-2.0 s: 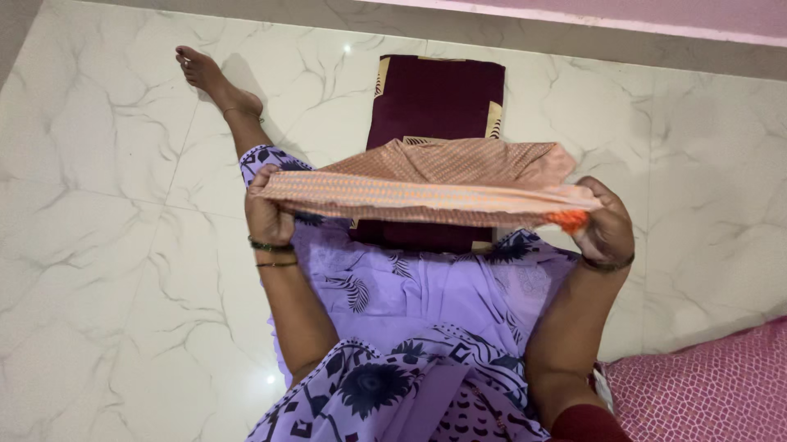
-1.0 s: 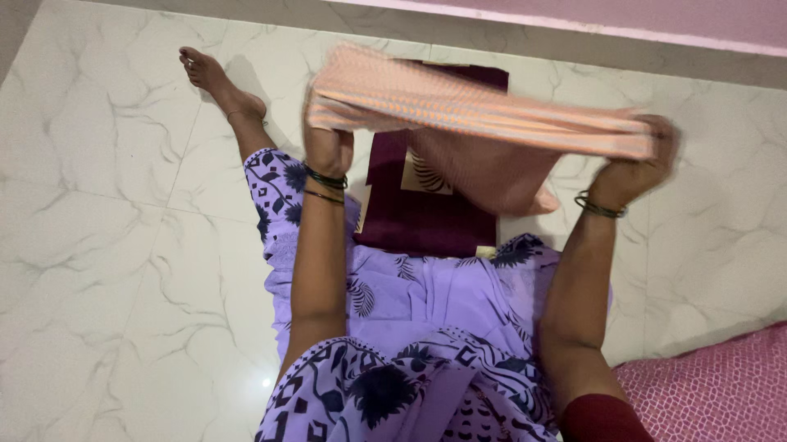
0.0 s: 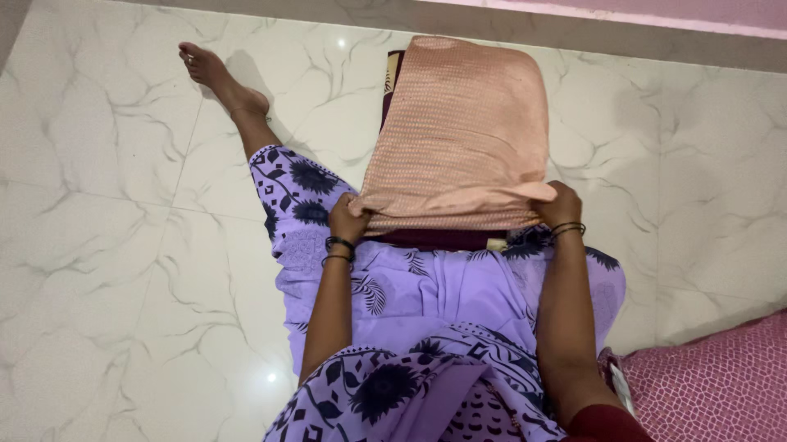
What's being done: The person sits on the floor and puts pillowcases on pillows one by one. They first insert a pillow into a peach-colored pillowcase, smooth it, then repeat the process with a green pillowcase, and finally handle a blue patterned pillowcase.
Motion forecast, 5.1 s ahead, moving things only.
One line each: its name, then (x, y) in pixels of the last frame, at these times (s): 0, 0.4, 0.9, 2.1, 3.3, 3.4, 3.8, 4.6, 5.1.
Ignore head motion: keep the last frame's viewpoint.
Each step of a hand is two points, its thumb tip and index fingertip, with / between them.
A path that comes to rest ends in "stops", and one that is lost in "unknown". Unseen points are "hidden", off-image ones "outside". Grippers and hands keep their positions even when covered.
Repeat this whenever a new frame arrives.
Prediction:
peach pillowcase: (457, 141) (444, 142) (458, 148) (436, 163) (426, 185) (426, 186) (446, 186) (441, 177) (436, 164)
maroon pillow with gold leaf print: (437, 238) (437, 238) (437, 238) (437, 238) (437, 238) (437, 238) (437, 238) (437, 238) (447, 137)
left hand: (370, 208)/(359, 201) (320, 191)/(326, 187) (377, 208)/(373, 196) (342, 187)/(350, 184) (329, 192)/(331, 182) (333, 193)/(335, 184) (366, 199)/(366, 194) (368, 189)/(353, 170) (375, 184)/(366, 167)
right hand: (533, 199)/(542, 191) (523, 200)/(513, 190) (558, 183)/(552, 174) (507, 191)/(508, 184) (479, 230)/(481, 206) (482, 236)/(484, 211) (531, 179)/(525, 172) (513, 186)/(525, 173) (503, 193)/(508, 175)

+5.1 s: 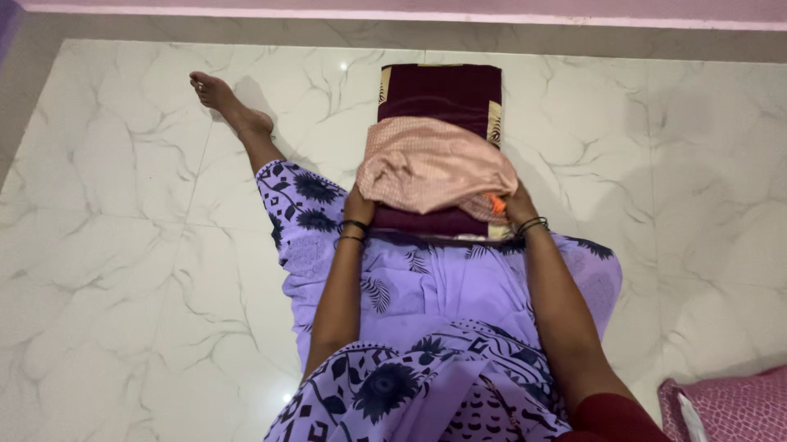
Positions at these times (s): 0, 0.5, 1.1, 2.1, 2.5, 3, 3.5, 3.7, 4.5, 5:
peach pillowcase: (433, 168) (445, 265) (447, 249) (420, 94) (421, 83) (432, 116) (439, 149) (440, 145) (434, 156) (435, 176)
maroon pillow with gold leaf print: (440, 141) (442, 238) (445, 230) (445, 230) (443, 227) (445, 237) stops
left hand: (375, 190)/(366, 174) (365, 291)/(368, 279) (338, 238)/(329, 195) (359, 147)/(362, 142) (366, 144)/(364, 134) (367, 179)/(367, 181) (364, 203)/(361, 204) (368, 186)/(358, 172) (371, 196)/(377, 189) (375, 233)/(376, 231)
right hand: (499, 192)/(503, 174) (521, 287)/(508, 269) (556, 232)/(539, 196) (492, 119)/(489, 111) (481, 123)/(487, 113) (503, 142)/(515, 119) (496, 191)/(509, 171) (497, 184)/(503, 174) (504, 183)/(495, 178) (503, 209)/(506, 201)

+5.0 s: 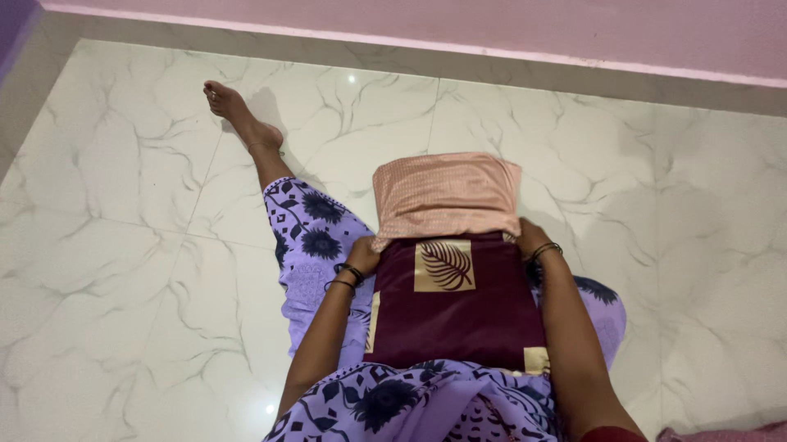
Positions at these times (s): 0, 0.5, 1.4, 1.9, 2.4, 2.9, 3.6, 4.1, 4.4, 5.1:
peach pillowcase: (446, 196) (450, 191) (448, 176) (451, 169) (448, 198) (444, 200) (439, 164) (445, 166) (443, 162) (458, 166)
left hand: (384, 249)/(385, 247) (383, 252)/(382, 250) (383, 251)/(378, 238) (388, 256)/(386, 240) (364, 295)/(365, 288) (398, 228)/(387, 224) (464, 255)/(461, 239) (359, 201)/(357, 200) (361, 206)/(359, 203) (354, 199)/(335, 187)
right hand: (512, 233)/(516, 225) (514, 252)/(516, 253) (512, 249)/(508, 243) (540, 222)/(538, 219) (576, 273)/(575, 261) (517, 236)/(531, 222) (507, 190)/(535, 177) (541, 204)/(544, 208) (567, 182)/(566, 186) (542, 201)/(551, 206)

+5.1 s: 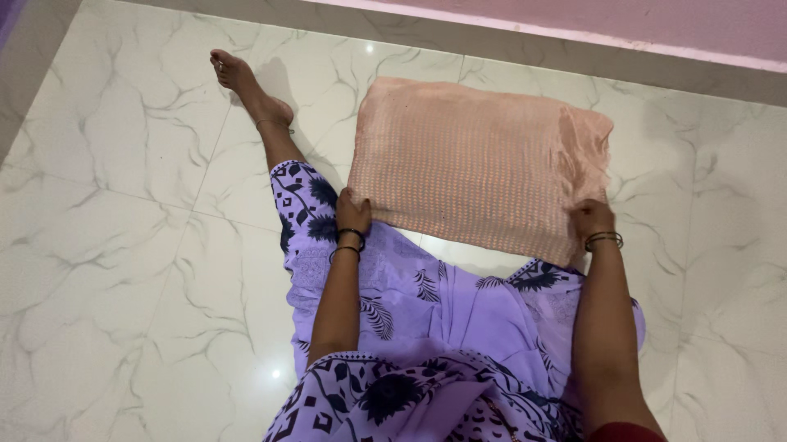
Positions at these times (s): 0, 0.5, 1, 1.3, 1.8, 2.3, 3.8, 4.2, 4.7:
peach pillowcase: (477, 168) (477, 169) (488, 185) (496, 184) (496, 184) (496, 184) (496, 184) (496, 184) (495, 168)
left hand: (367, 199)/(347, 185) (363, 190)/(351, 194) (367, 211)/(352, 205) (410, 189)/(393, 161) (443, 190)/(428, 159) (445, 189)/(428, 158) (442, 197)/(430, 166) (420, 243)/(427, 196) (380, 215)/(378, 181)
right hand: (566, 209)/(575, 215) (574, 189)/(578, 195) (596, 220)/(600, 223) (539, 184)/(549, 170) (515, 170)/(538, 146) (416, 184)/(421, 160) (568, 195)/(599, 187) (443, 239)/(436, 201) (571, 240)/(585, 193)

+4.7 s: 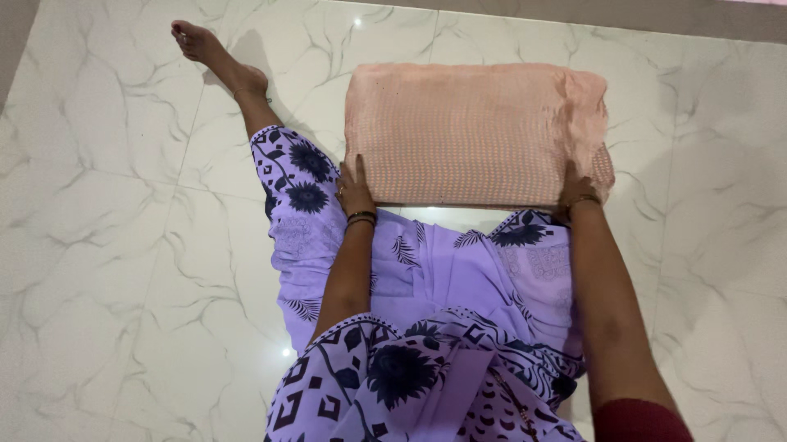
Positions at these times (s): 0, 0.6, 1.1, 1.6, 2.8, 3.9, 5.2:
peach pillowcase: (475, 135) (494, 136) stops
left hand: (362, 190)/(357, 155) (481, 182)/(476, 151) (380, 133)/(348, 130) (452, 135)/(439, 100) (439, 75)/(412, 69) (426, 161)/(404, 131) (407, 170)/(392, 142)
right hand: (555, 206)/(568, 157) (518, 150)/(524, 122) (513, 152)/(519, 125) (520, 160)/(527, 132) (521, 163)/(530, 134) (557, 159)/(576, 147) (550, 116)/(573, 109)

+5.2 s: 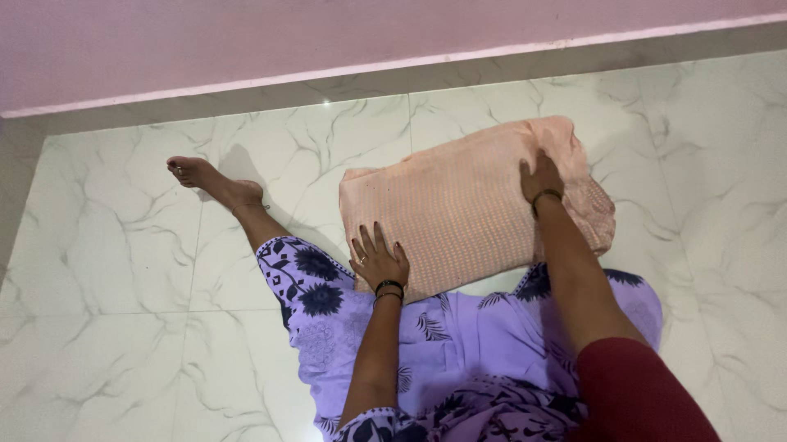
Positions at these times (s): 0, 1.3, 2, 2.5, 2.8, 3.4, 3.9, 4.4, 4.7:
right hand: (520, 159)/(540, 146) (540, 205)/(570, 199) (465, 218)/(474, 192) (440, 240)/(435, 215) (408, 234)/(407, 206) (420, 257)/(405, 240) (365, 213)/(361, 187) (490, 154)/(509, 135) (509, 174)/(537, 157)

